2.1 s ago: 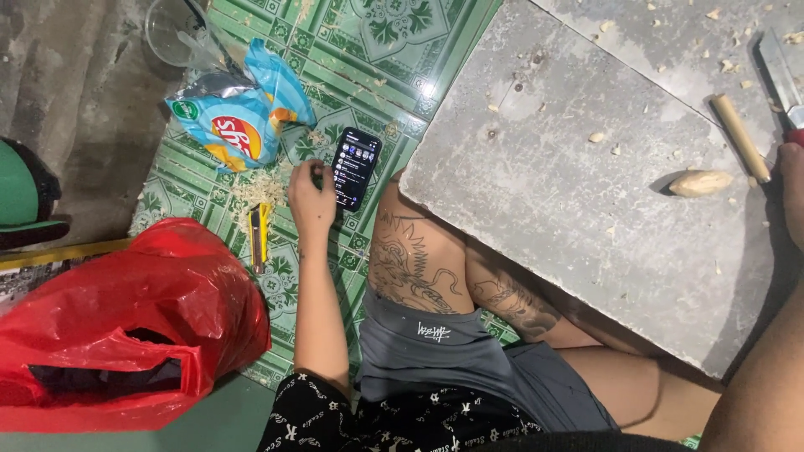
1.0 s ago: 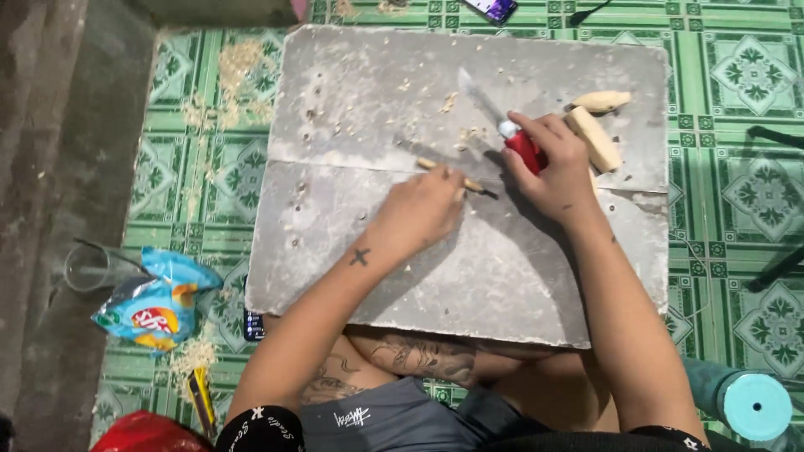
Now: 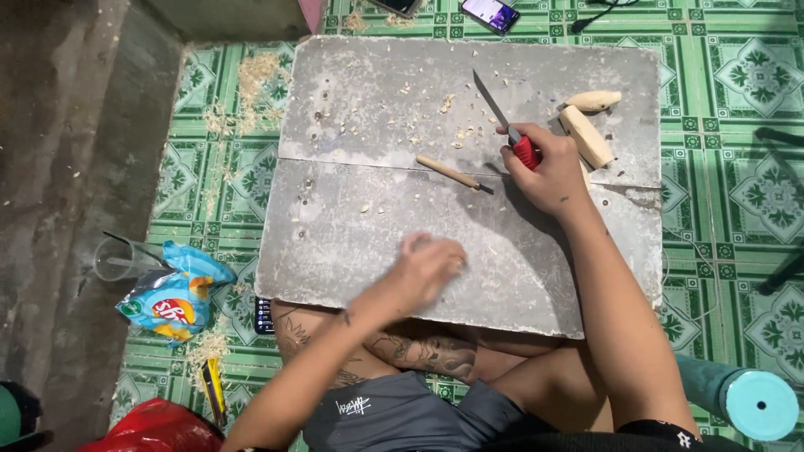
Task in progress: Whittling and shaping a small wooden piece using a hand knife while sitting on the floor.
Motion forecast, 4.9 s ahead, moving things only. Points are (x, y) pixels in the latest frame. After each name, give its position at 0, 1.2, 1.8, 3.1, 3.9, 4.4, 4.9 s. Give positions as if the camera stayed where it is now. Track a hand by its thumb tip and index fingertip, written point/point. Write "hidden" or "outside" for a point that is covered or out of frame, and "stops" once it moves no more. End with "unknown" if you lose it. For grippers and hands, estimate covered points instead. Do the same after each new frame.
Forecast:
red-handled knife: (509, 129) (511, 126) (490, 150) (512, 123) (495, 143) (492, 145) (478, 156)
small tapered wooden piece: hidden (462, 140) (472, 153) (459, 151) (462, 155) (457, 156) (454, 159)
left hand: (458, 263)/(463, 258) (491, 158)/(491, 139) (505, 173)/(489, 166) (476, 151)/(479, 136) (487, 162)/(485, 150) (481, 151)/(477, 165) (497, 170)/(477, 169)
right hand: (506, 152)/(505, 134) (512, 153)/(514, 120) (499, 176)/(491, 136) (508, 149)/(514, 113) (498, 165)/(501, 136) (496, 169)/(500, 130) (491, 181)/(484, 139)

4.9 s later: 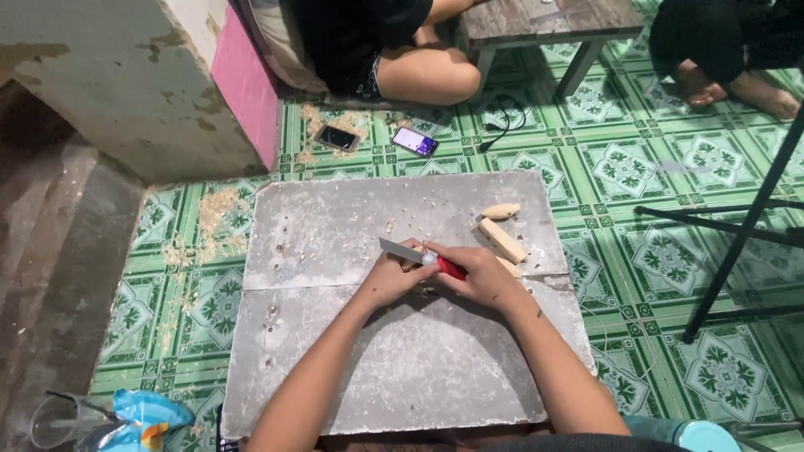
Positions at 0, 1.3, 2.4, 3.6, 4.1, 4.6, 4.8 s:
red-handled knife: (425, 257) (430, 244) (430, 246) (426, 250) (432, 239) (429, 245) (427, 253)
left hand: (441, 267)/(426, 268) (417, 249)/(423, 234) (419, 250)/(419, 254) (438, 269)/(415, 281) (419, 249)/(420, 252) (432, 257)/(420, 258) (436, 263)/(419, 268)
right hand: (440, 277)/(427, 244) (440, 262)/(434, 229) (438, 267)/(432, 233) (443, 270)/(437, 245) (443, 261)/(439, 236) (441, 263)/(436, 240) (438, 271)/(432, 247)

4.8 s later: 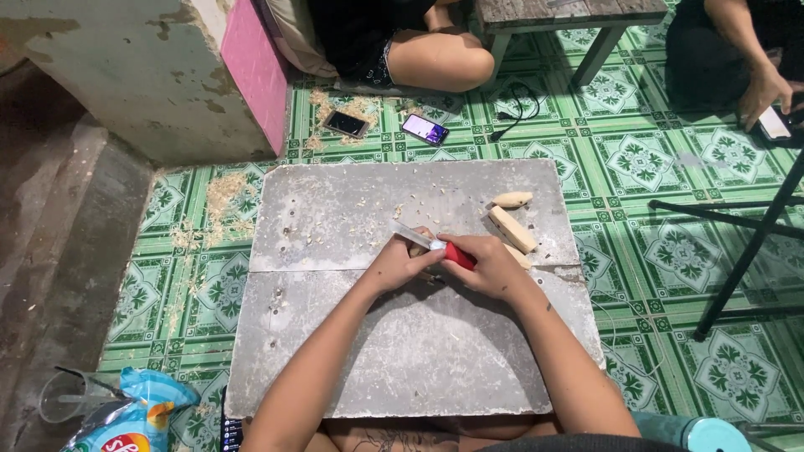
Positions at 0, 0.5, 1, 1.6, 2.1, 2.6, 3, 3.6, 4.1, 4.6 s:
left hand: (443, 255)/(426, 260) (448, 252)/(416, 265) (450, 262)/(423, 269) (448, 260)/(419, 264) (443, 256)/(419, 256) (449, 261)/(423, 263) (446, 253)/(410, 262) (442, 257)/(420, 258) (447, 259)/(431, 256) (449, 257)/(420, 259)

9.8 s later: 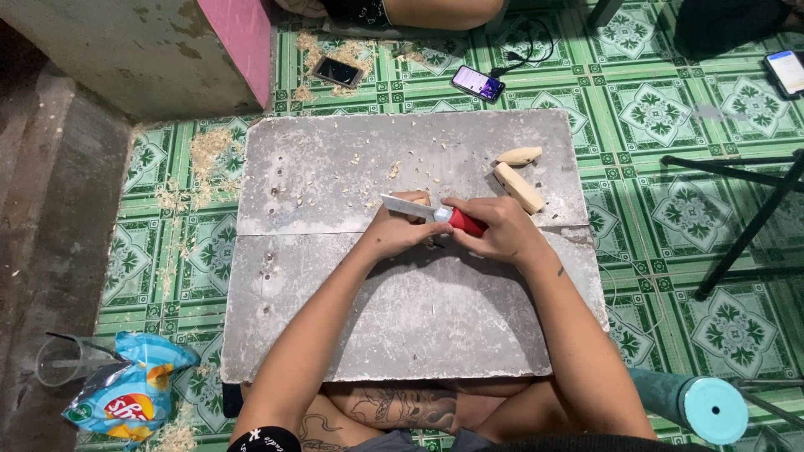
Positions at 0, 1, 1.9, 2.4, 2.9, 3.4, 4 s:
red-handled knife: (437, 213) (437, 214) (444, 194) (450, 183) (452, 184) (454, 180) (446, 190)
small tapered wooden piece: (418, 210) (421, 205) (417, 204) (418, 202) (412, 192) (414, 185) (418, 190)
left hand: (451, 230)/(420, 228) (455, 226)/(425, 228) (455, 212)/(422, 229) (415, 184)/(425, 208) (409, 184)/(425, 189) (415, 180)/(422, 169) (431, 194)/(424, 182)
right hand: (454, 230)/(446, 204) (453, 231)/(444, 204) (453, 214)/(450, 188) (458, 204)/(451, 179) (457, 204)/(454, 179) (460, 200)/(457, 176) (454, 209)/(451, 184)

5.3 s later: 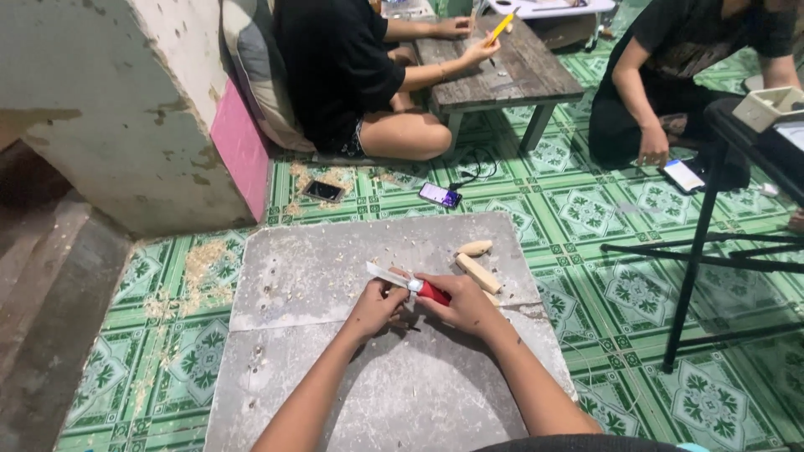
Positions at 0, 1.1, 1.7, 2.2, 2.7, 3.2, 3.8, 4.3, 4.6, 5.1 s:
left hand: (406, 293)/(405, 295) (427, 300)/(401, 312) (423, 306)/(403, 308) (425, 304)/(405, 310) (423, 306)/(407, 299) (420, 302)/(407, 292) (420, 303)/(412, 291) (421, 303)/(406, 301) (424, 305)/(405, 307) (426, 300)/(400, 302)

